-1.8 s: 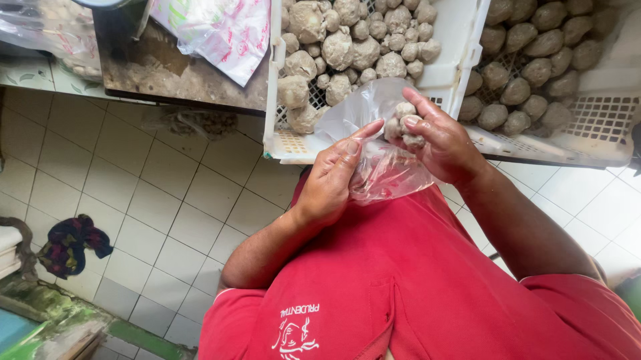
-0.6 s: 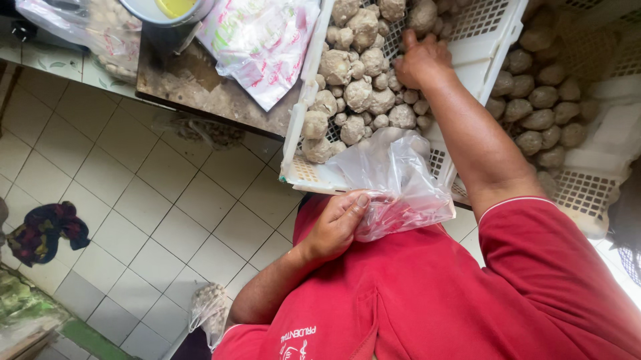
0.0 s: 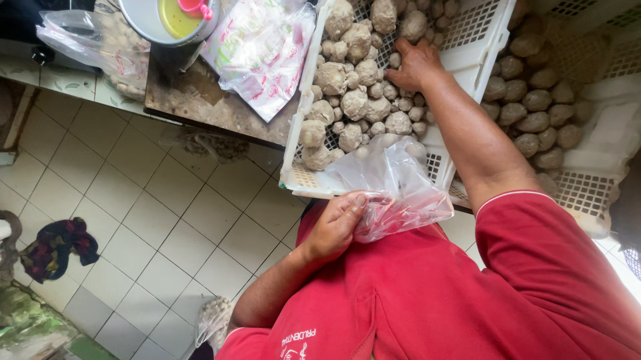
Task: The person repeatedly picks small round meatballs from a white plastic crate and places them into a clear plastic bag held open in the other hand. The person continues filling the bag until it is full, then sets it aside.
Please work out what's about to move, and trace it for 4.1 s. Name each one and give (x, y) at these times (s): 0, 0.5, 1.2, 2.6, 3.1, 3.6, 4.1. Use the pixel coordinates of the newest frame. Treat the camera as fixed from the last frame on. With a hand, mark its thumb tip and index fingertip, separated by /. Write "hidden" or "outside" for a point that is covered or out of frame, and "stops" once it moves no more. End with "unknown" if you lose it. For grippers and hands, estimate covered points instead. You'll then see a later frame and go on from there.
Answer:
clear plastic bag: (395, 188) (395, 189) (391, 191) (407, 197) (399, 203) (403, 195) (397, 187)
handful of small meatballs: hidden (389, 67) (435, 62) (471, 158) (405, 197) hidden hidden
left hand: (364, 199)/(389, 201) (365, 199)/(388, 201) (364, 195)/(389, 198) (369, 184)/(397, 175) (373, 204)/(400, 194) (357, 200)/(383, 189) (359, 194)/(385, 187)
right hand: (389, 73)/(400, 44) (393, 81)/(385, 60) (437, 35)/(433, 38) (507, 133)/(466, 130) (409, 183)/(402, 172) (416, 5)/outside (381, 24)/outside

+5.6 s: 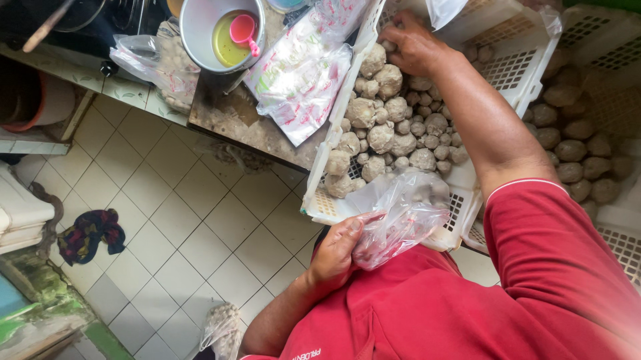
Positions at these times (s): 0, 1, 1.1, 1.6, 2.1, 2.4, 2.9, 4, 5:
clear plastic bag: (399, 215) (398, 234) (395, 238) (403, 244) (409, 228) (402, 218) (402, 214) (403, 217) (403, 226)
handful of small meatballs: (389, 44) (440, 171) (429, 216) hidden hidden hidden hidden hidden hidden
left hand: (361, 220)/(386, 217) (355, 205)/(383, 201) (357, 210)/(385, 203) (375, 240)/(403, 236) (373, 230)/(400, 225) (364, 220)/(392, 215) (365, 220)/(392, 215) (362, 222)/(389, 220) (370, 229)/(397, 229)
right hand: (391, 56)/(381, 39) (487, 155)/(438, 141) (472, 201)/(427, 190) (425, 241)/(422, 220) (473, 44)/(483, 41) (457, 51)/(473, 48) (443, 56)/(453, 44) (447, 60)/(461, 48) (412, 172)/(402, 151)

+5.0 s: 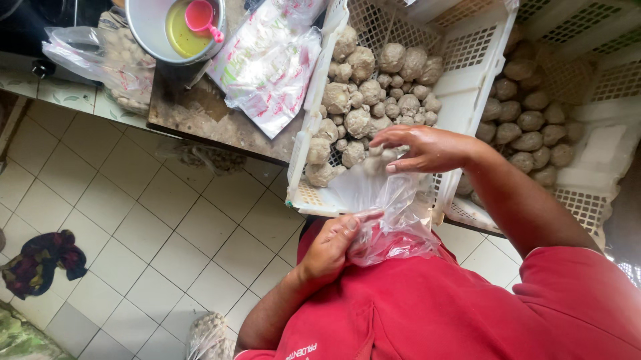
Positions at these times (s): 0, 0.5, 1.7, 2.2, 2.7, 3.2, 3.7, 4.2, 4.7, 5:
handful of small meatballs: hidden hidden hidden hidden (383, 84) (400, 72) (408, 81) (411, 78) (414, 76) (437, 145)
left hand: (356, 219)/(382, 215) (363, 228)/(387, 223) (359, 232)/(383, 227) (355, 233)/(380, 225) (360, 233)/(385, 227) (351, 233)/(374, 222) (356, 225)/(381, 218) (359, 222)/(384, 215) (353, 214)/(379, 206) (343, 201)/(369, 187)
right hand: (389, 158)/(378, 138) (409, 47)/(418, 46) (417, 84)/(409, 60) (431, 70)/(430, 57) (390, 98)/(373, 71) (388, 72)/(382, 60) (395, 86)/(395, 79) (392, 97)/(382, 76) (409, 64)/(409, 56) (467, 130)/(438, 114)

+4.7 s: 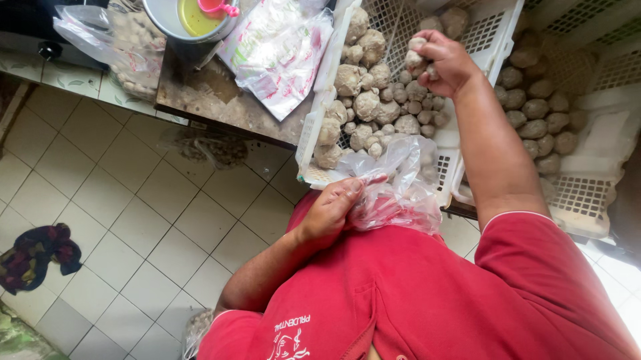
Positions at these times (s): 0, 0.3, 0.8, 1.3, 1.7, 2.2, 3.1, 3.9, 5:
handful of small meatballs: (420, 58) (445, 115) (395, 193) hidden hidden hidden hidden hidden hidden
large meatball: (371, 47) (371, 47) (371, 47) (371, 47) (371, 47) (372, 28) hidden hidden hidden
left hand: (360, 184)/(385, 179) (350, 171)/(376, 159) (365, 185)/(386, 173) (384, 219)/(404, 216) (380, 211)/(403, 206) (371, 207)/(392, 202) (364, 206)/(386, 199) (369, 206)/(391, 202) (368, 200)/(391, 196)
right hand: (416, 45)/(415, 39) (475, 99)/(447, 84) (397, 173)/(387, 166) (457, 88)/(461, 81) (382, 57)/(393, 25) (364, 53)/(371, 21) (405, 33)/(409, 17) (383, 42)/(387, 19) (415, 42)/(418, 16)

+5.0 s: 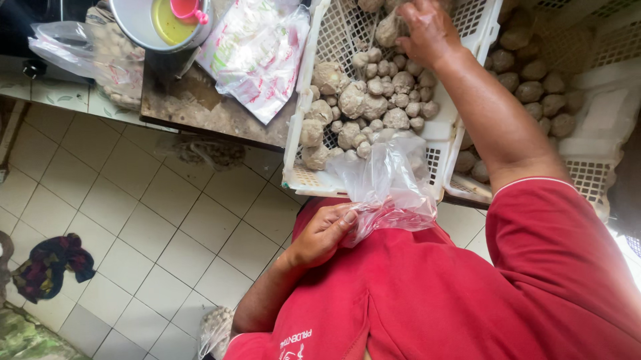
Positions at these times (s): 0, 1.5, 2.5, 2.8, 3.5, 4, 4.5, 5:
handful of small meatballs: hidden (373, 63) (387, 87) (379, 83) (396, 96) (452, 150) (401, 193) hidden
left hand: (354, 215)/(378, 209) (359, 212)/(384, 209) (359, 213)/(384, 207) (359, 213)/(384, 207) (353, 210)/(373, 215) (350, 193)/(376, 181) (363, 205)/(383, 186) (383, 243)/(399, 240)
right hand: (399, 39)/(401, 12) (371, 76)/(367, 59) (405, 97)/(393, 90) (394, 97)/(380, 90) (392, 108)/(388, 96) (489, 128)/(461, 124) (404, 176)/(394, 158) (435, 115)/(432, 95)

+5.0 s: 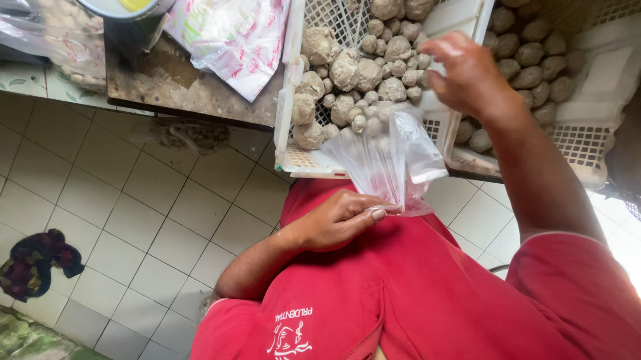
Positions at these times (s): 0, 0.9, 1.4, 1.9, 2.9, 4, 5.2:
clear plastic bag: (388, 163) (376, 159) (381, 156) (382, 157) (378, 156) stops
handful of small meatballs: hidden hidden hidden (414, 52) (433, 95) (456, 24) (416, 38)
left hand: (379, 214)/(395, 210) (364, 197)/(387, 194) (362, 195)/(385, 194) (361, 196)/(386, 195) (352, 182)/(379, 173) (357, 189)/(384, 179) (332, 166)/(356, 151)
right hand: (427, 75)/(423, 54) (416, 92)/(392, 70) (419, 78)/(414, 73) (412, 73)/(404, 64) (462, 68)/(430, 65) outside/(459, 2) (405, 41)/(399, 34)

